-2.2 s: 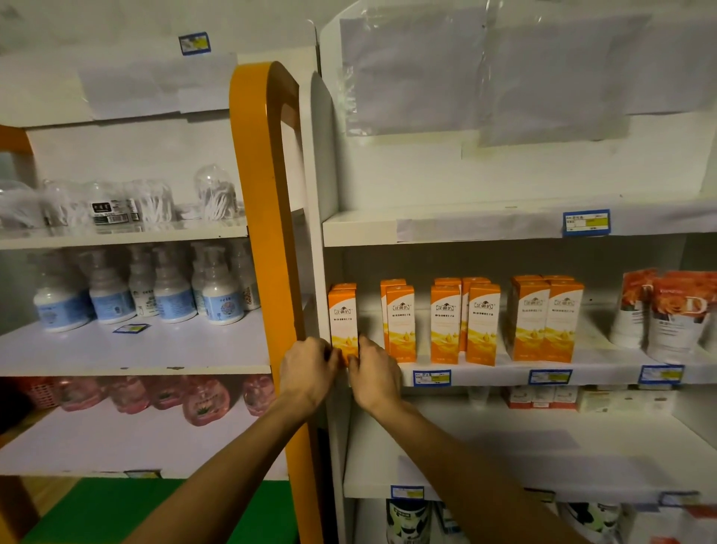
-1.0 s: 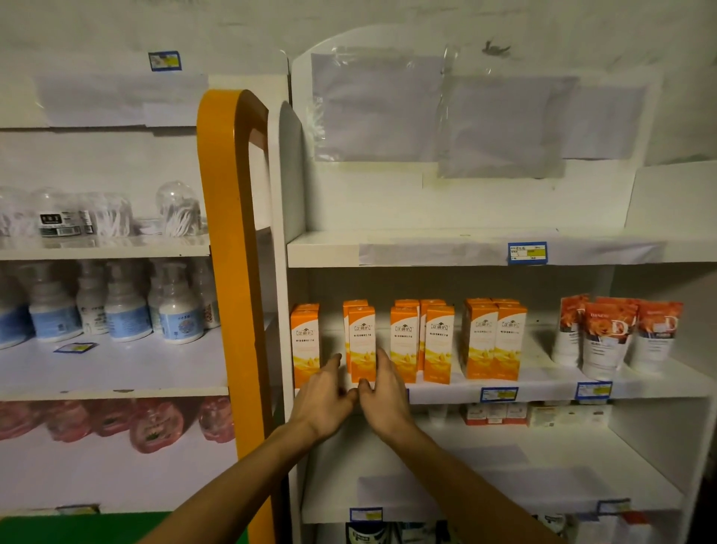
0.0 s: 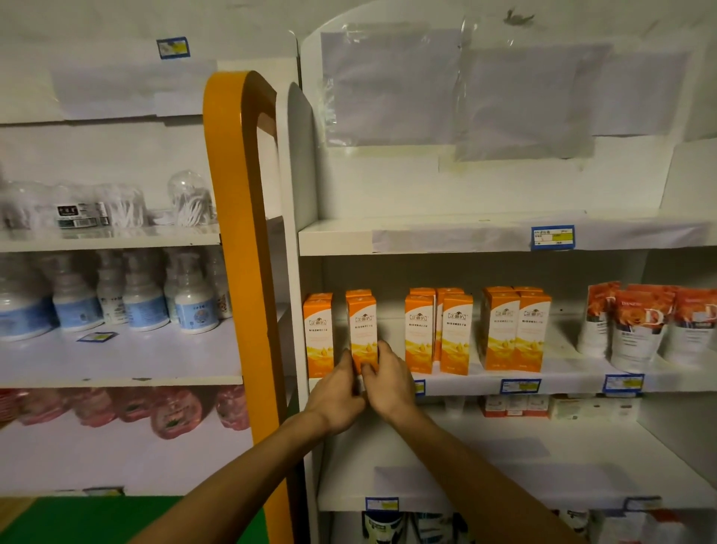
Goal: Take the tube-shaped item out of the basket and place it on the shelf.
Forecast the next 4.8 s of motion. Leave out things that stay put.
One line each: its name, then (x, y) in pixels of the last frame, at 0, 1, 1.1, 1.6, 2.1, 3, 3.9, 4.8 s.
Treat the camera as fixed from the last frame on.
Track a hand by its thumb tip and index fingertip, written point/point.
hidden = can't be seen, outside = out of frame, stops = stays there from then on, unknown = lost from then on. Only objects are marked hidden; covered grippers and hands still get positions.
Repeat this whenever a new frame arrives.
pair of orange and white boxes: (362, 330) (347, 330) stops
pair of orange and white boxes: (419, 331) (419, 331) (419, 331) (419, 331) (419, 331) (418, 325) (408, 329) (398, 329)
left hand: (368, 392)/(362, 349) (331, 365)/(326, 362) (332, 364)/(327, 361) (334, 361)/(331, 363) (341, 365)/(338, 366) (422, 356)/(411, 325) (424, 363)/(409, 336) (416, 366)/(398, 334)
right hand: (360, 361)/(366, 346) (349, 356)/(355, 350) (348, 355)/(356, 347) (335, 355)/(356, 332) (348, 358)/(363, 332) (424, 359)/(432, 328) (441, 360)/(434, 349) (401, 368)/(405, 340)

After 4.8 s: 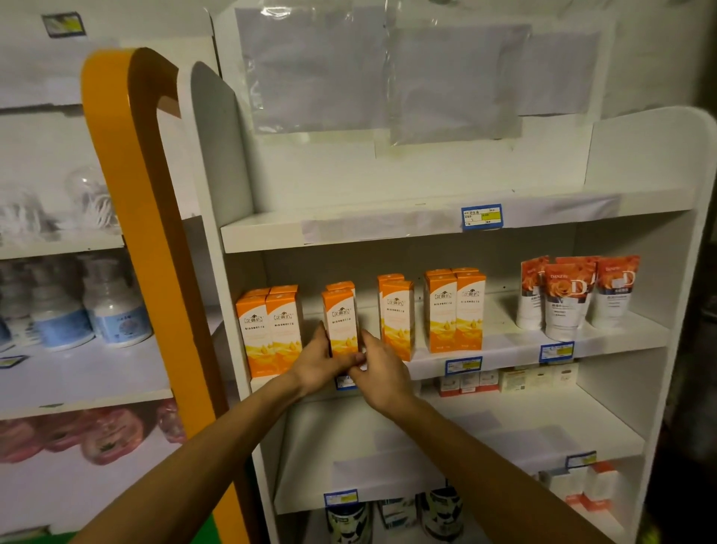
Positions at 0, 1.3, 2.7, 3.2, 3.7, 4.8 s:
pair of orange and white boxes: (341, 321) (333, 322) (314, 323) stops
pair of orange and white boxes: (395, 317) (395, 317) (395, 317) (396, 312) (394, 313) (363, 317)
left hand: (360, 357)/(342, 326) (305, 372)/(309, 358) (339, 359)/(344, 358) (390, 338)/(360, 304) (394, 341)/(388, 308) (359, 372)/(360, 328)
right hand: (346, 361)/(350, 332) (329, 350)/(341, 330) (395, 339)/(397, 328) (403, 329)/(412, 318) (404, 335)/(408, 322) (372, 338)/(370, 327)

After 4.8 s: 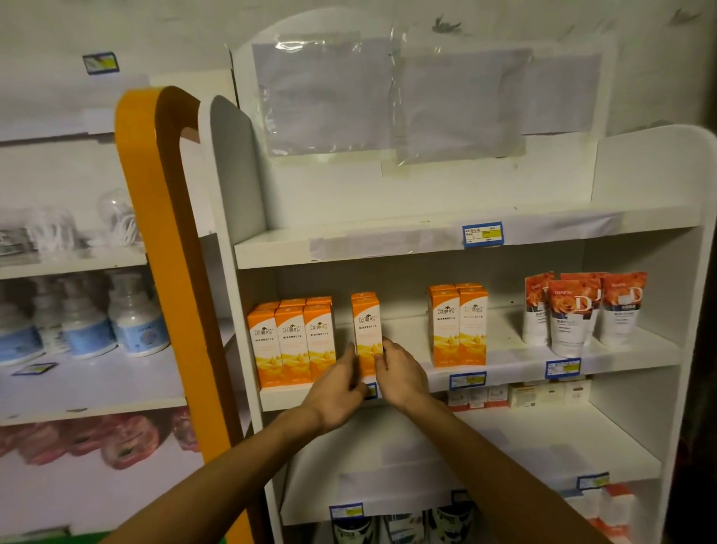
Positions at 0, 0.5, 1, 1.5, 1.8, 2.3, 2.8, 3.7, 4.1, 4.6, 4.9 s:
pair of orange and white boxes: (367, 331) (351, 334) (344, 334) (342, 331) (344, 331) (356, 336) stops
group of four orange and white boxes: (459, 325) (459, 325) (459, 325) (459, 325) (459, 325) (459, 325) (459, 324) (415, 328) (412, 329) (405, 328) (401, 327)
left hand: (364, 385)/(365, 341) (327, 384)/(333, 367) (329, 389)/(336, 382) (331, 386)/(336, 381) (335, 382)/(339, 381) (410, 370)/(401, 338) (454, 340)/(436, 315) (400, 339)/(393, 328) (406, 367)/(397, 344) (397, 367)/(390, 342) (392, 367)/(387, 343)
right hand: (376, 352)/(376, 341) (359, 355)/(361, 348) (343, 358)/(357, 334) (345, 357)/(352, 331) (347, 357)/(363, 329) (442, 354)/(439, 347) (477, 337)/(485, 317) (431, 341)/(430, 327) (427, 342)/(427, 328) (408, 345)/(419, 329) (403, 345)/(416, 328)

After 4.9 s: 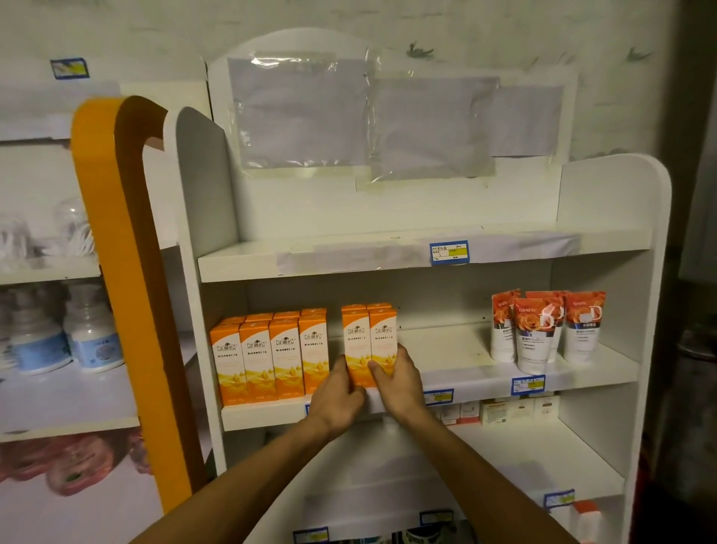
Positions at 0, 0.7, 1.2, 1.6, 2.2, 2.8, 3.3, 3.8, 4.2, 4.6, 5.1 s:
group of four orange and white boxes: (370, 343) (362, 344) (355, 345) stops
left hand: (359, 384)/(356, 359) (349, 375)/(348, 378) (314, 353)/(311, 350) (330, 333)/(325, 294) (337, 334)/(338, 300) (337, 334)/(340, 301) (342, 313)/(338, 301) (347, 316)/(344, 302) (352, 329)/(343, 300) (326, 351)/(329, 325) (339, 350)/(334, 326)
right hand: (371, 361)/(386, 344) (364, 362)/(378, 345) (357, 362)/(371, 347) (357, 352)/(369, 341) (359, 333)/(366, 321) (372, 320)/(370, 320) (371, 320)/(367, 322) (370, 321)/(370, 321) (369, 327)/(374, 321) stops

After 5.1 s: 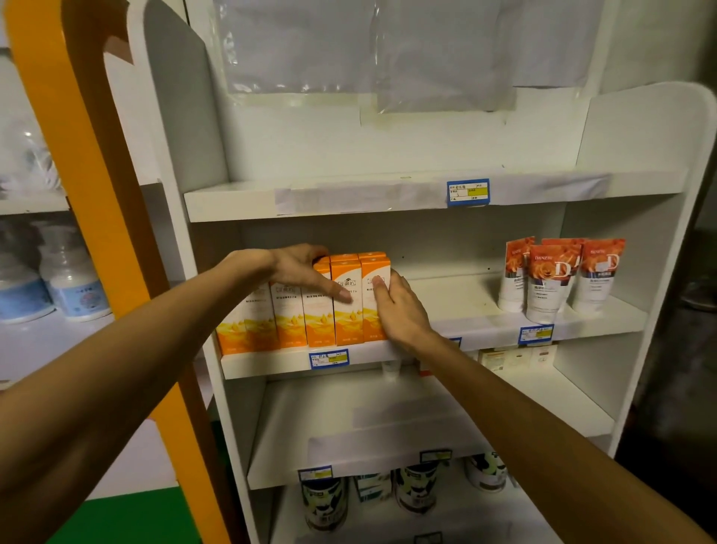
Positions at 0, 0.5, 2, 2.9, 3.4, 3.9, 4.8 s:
left hand: (345, 298)/(337, 273) (346, 295)/(335, 279) (312, 298)/(306, 275) (279, 317)/(286, 287) (307, 300)/(303, 268) (321, 302)/(310, 276) (488, 317)/(467, 267)
right hand: (377, 275)/(378, 271) (375, 274)/(377, 272) (368, 279)/(377, 274) (368, 282)/(375, 280) (369, 283)/(376, 279) (372, 280)/(378, 276) (531, 336)/(547, 305)

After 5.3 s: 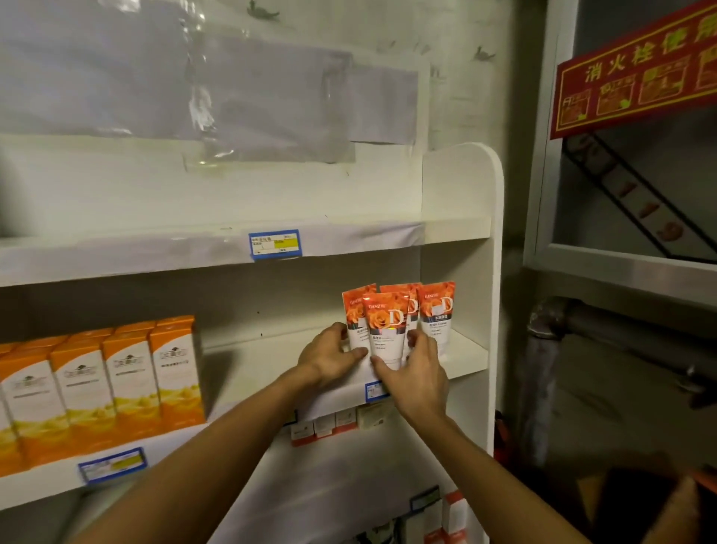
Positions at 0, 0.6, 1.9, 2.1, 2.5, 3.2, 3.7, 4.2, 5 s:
orange and white rose-print tube: (437, 315) (437, 315) (416, 323) (415, 322) (414, 319) (433, 314) (427, 321) (423, 321) (423, 325)
orange and white rose-print tube: (409, 308) (409, 308) (395, 293) (394, 292) (392, 293) (406, 311) (404, 308) stops
left hand: (367, 344)/(354, 329) (360, 343)/(351, 329) (380, 342)/(353, 302) (391, 351)/(358, 301) (387, 356)/(357, 306) stops
right hand: (373, 354)/(410, 333) (371, 361)/(393, 348) (396, 343)/(418, 321) (396, 343)/(413, 321) (389, 337)/(412, 320) (407, 334)/(430, 317) (408, 339)/(429, 323) (403, 337)/(421, 323) (423, 277)/(422, 282)

